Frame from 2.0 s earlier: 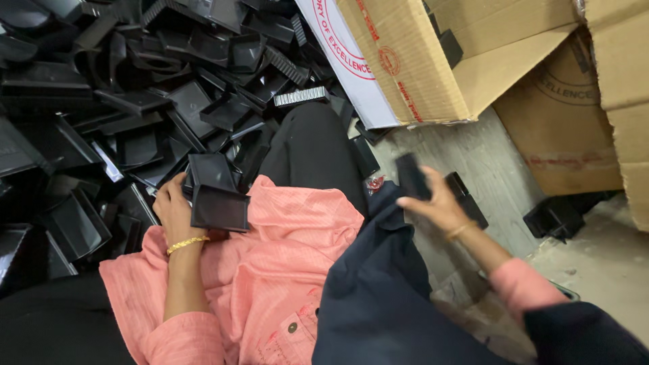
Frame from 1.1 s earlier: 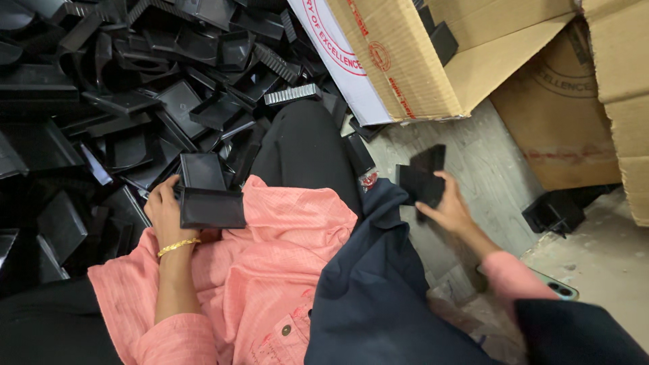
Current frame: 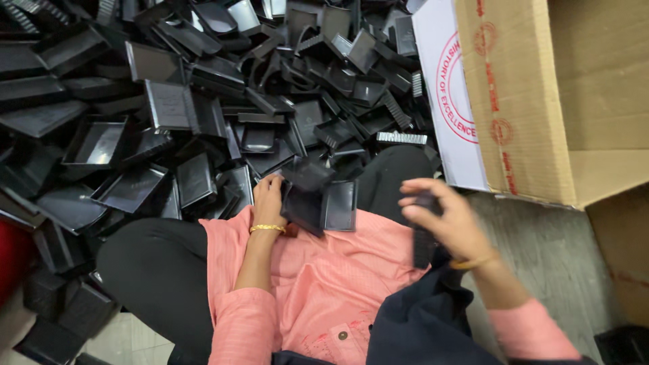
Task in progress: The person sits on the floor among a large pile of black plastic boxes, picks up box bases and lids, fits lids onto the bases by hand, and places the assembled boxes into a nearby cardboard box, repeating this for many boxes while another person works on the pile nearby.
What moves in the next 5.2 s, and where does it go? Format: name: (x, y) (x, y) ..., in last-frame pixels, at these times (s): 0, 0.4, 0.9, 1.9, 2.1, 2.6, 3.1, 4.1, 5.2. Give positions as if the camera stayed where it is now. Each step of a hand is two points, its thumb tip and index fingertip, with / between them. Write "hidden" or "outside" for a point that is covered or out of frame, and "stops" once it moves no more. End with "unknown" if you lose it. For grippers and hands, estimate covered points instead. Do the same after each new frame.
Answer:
black plastic box: (424, 228) (593, 81) hidden hidden hidden hidden hidden hidden hidden
black plastic box lid: (341, 206) (341, 206) (324, 197) (329, 202) (323, 207) (321, 202) hidden hidden hidden
black ribbed box lid: hidden hidden hidden hidden hidden hidden hidden (357, 202) (317, 199)
left hand: (290, 200)/(287, 172) (281, 190)/(281, 171) (294, 156)/(301, 142) (295, 172)/(312, 160) (304, 173)/(322, 162) (283, 165)/(288, 179) (306, 185)/(295, 146) (285, 173)/(318, 172) (270, 176)/(295, 176)
right hand: (408, 209)/(409, 182) (513, 109)/(518, 105) (336, 183)/(336, 166) (334, 216)/(344, 171) (329, 218)/(331, 181) (334, 222)/(340, 213) (328, 117)/(338, 97) (351, 248)/(357, 157) (333, 228)/(333, 200)

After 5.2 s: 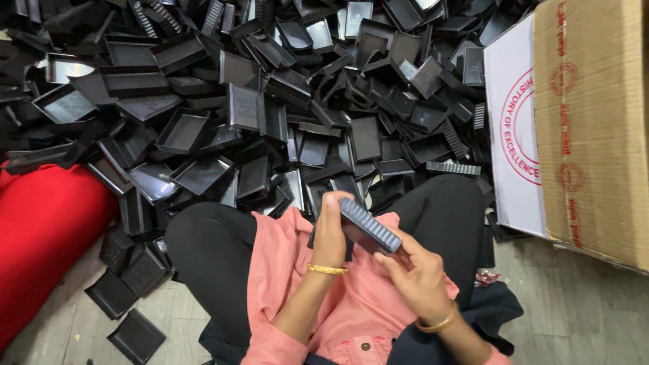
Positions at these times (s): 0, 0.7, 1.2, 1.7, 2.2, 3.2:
black plastic box base: hidden hidden (318, 171) (304, 201) (353, 193) (426, 163)
left hand: (329, 197)/(351, 199) (257, 105)/(227, 87) (298, 187)/(298, 163) (267, 182)/(286, 156) (330, 176)/(345, 169) (316, 195)/(320, 193)
right hand: (381, 258)/(385, 230) (501, 189)/(494, 181) (419, 171)/(416, 161) (372, 182)/(369, 169) (361, 194)/(357, 181) (458, 188)/(461, 201)

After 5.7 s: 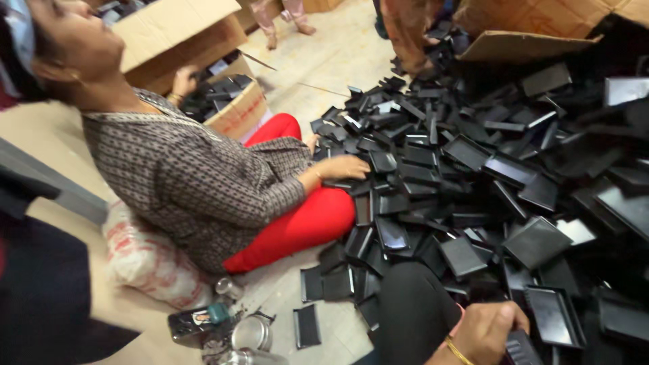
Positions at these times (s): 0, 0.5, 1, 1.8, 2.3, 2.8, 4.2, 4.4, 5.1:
black ribbed plastic box: (520, 348) outside hidden hidden hidden hidden hidden hidden hidden
black plastic box base: hidden hidden (453, 255) (487, 300) (486, 328) hidden hidden hidden hidden
black ribbed box lid: hidden hidden hidden (551, 307) (496, 325) hidden hidden hidden hidden
black plastic box base: hidden hidden hidden hidden (479, 259) (475, 263) (481, 303) (484, 305) (645, 308)
black plastic box lid: hidden hidden hidden hidden hidden hidden (500, 302) (498, 303) outside
left hand: (503, 309)/(512, 331) (491, 302)/(494, 314) (470, 266)/(453, 244) (464, 259)/(487, 268) (474, 268)/(487, 295) (494, 296)/(487, 295) (472, 266)/(501, 269) (476, 268)/(506, 271) (484, 259)/(488, 269)

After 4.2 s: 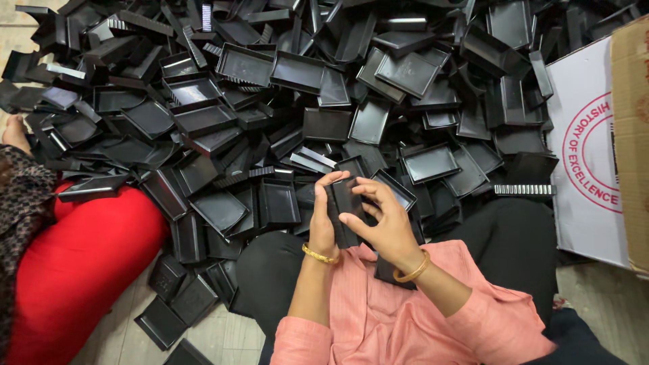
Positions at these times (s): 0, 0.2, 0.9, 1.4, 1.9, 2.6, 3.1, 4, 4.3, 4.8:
black plastic box base: (338, 215) (340, 216) (437, 152) hidden hidden hidden hidden hidden hidden hidden
black plastic box lid: (351, 206) (350, 207) (440, 147) hidden hidden hidden hidden hidden hidden hidden
black plastic box base: (354, 169) (354, 169) (354, 169) (336, 181) (362, 208) (371, 206) (365, 223) hidden hidden hidden
black ribbed box lid: (430, 163) (430, 163) (428, 165) (427, 166) (381, 205) (378, 201) (366, 214) hidden hidden hidden
black plastic box base: hidden hidden hidden hidden hidden hidden hidden (355, 193) (370, 212) (375, 207)
black plastic box lid: hidden hidden hidden hidden (431, 169) (431, 169) (431, 169) (427, 174) (389, 208) (383, 205)
left hand: (315, 187)/(339, 174) (320, 188)/(342, 174) (322, 174)/(328, 179) (328, 177)/(318, 155) (353, 183)/(361, 171) (352, 176)/(369, 167) (329, 179)/(344, 190) (351, 204)/(351, 182) (365, 196)/(370, 183) (356, 188)/(372, 174)
right hand: (346, 220)/(357, 193) (345, 220)/(354, 193) (476, 180)/(475, 169) (432, 179)/(433, 161) (383, 228)/(396, 191) (380, 227)/(387, 193) (378, 239)/(389, 225) (436, 198)/(451, 169) (393, 221)/(403, 193) (378, 229)/(392, 194)

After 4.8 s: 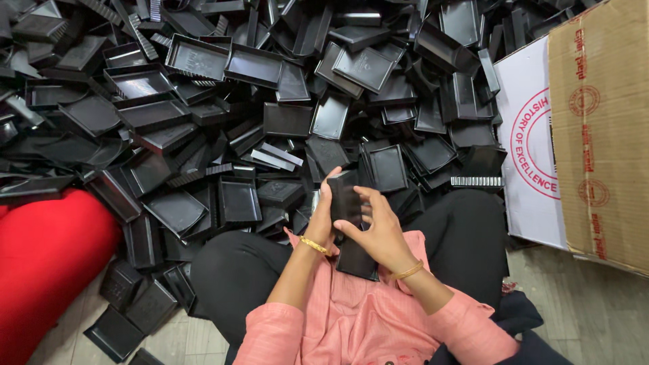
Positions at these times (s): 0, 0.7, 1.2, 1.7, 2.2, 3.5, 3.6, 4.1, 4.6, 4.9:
black plastic box base: (339, 203) (350, 186) hidden hidden hidden hidden hidden hidden hidden hidden
black plastic box lid: (347, 200) (354, 180) hidden hidden hidden hidden hidden hidden hidden hidden
black ribbed box lid: hidden hidden (292, 174) (323, 212) (325, 212) hidden hidden hidden hidden hidden
black plastic box base: hidden hidden (340, 197) (343, 203) (348, 207) hidden hidden hidden hidden hidden
black plastic box base: hidden hidden hidden hidden hidden hidden (300, 209) (318, 197) (323, 208) (331, 205)
left hand: (320, 184)/(337, 170) (295, 178)/(302, 186) (286, 186)/(282, 165) (322, 207)/(328, 177) (309, 180)/(329, 178) (287, 183)/(278, 185) (282, 193)/(268, 195) (296, 198)/(288, 176) (310, 199)/(306, 180) (323, 202)/(313, 180)
right hand: (341, 224)/(355, 189) (385, 195)/(396, 185) (354, 207)/(355, 183) (355, 215)/(361, 181) (339, 222)/(358, 185) (534, 143)/(512, 144) (590, 149)/(555, 151) (343, 225)/(358, 205) (345, 225)/(367, 196) (360, 226)/(375, 186)

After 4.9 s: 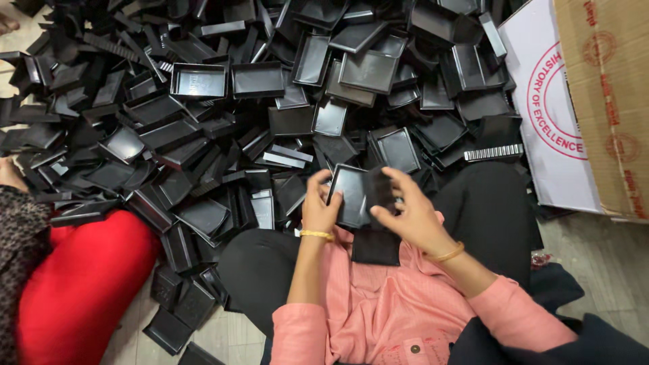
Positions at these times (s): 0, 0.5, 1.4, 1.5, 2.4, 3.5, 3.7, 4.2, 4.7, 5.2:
black plastic box base: (349, 196) (341, 196) (436, 103) hidden hidden hidden hidden hidden hidden hidden
black plastic box lid: (379, 193) (355, 192) (439, 100) hidden hidden hidden hidden hidden hidden hidden
black plastic box base: hidden hidden hidden hidden (340, 204) (328, 205) (327, 207) (331, 204) (327, 212) (343, 223)
black ribbed box lid: hidden hidden hidden hidden (370, 183) (337, 200) (337, 201) (338, 197) (333, 208) (345, 215)
left hand: (340, 193)/(328, 173) (325, 177)/(340, 161) (300, 172)/(288, 156) (249, 177)/(240, 149) (337, 204)/(330, 171) (304, 184)/(320, 170) (302, 184)/(322, 168) (302, 185)/(322, 167) (302, 188)/(325, 175) (308, 188)/(316, 197)
right hand: (377, 212)/(388, 170) (358, 204)/(363, 171) (457, 140)/(453, 144) (625, 85)/(617, 78) (376, 193)/(378, 168) (343, 225)/(346, 195) (345, 229)/(344, 199) (339, 231)/(348, 196) (346, 234)/(341, 202) (358, 233)/(368, 218)

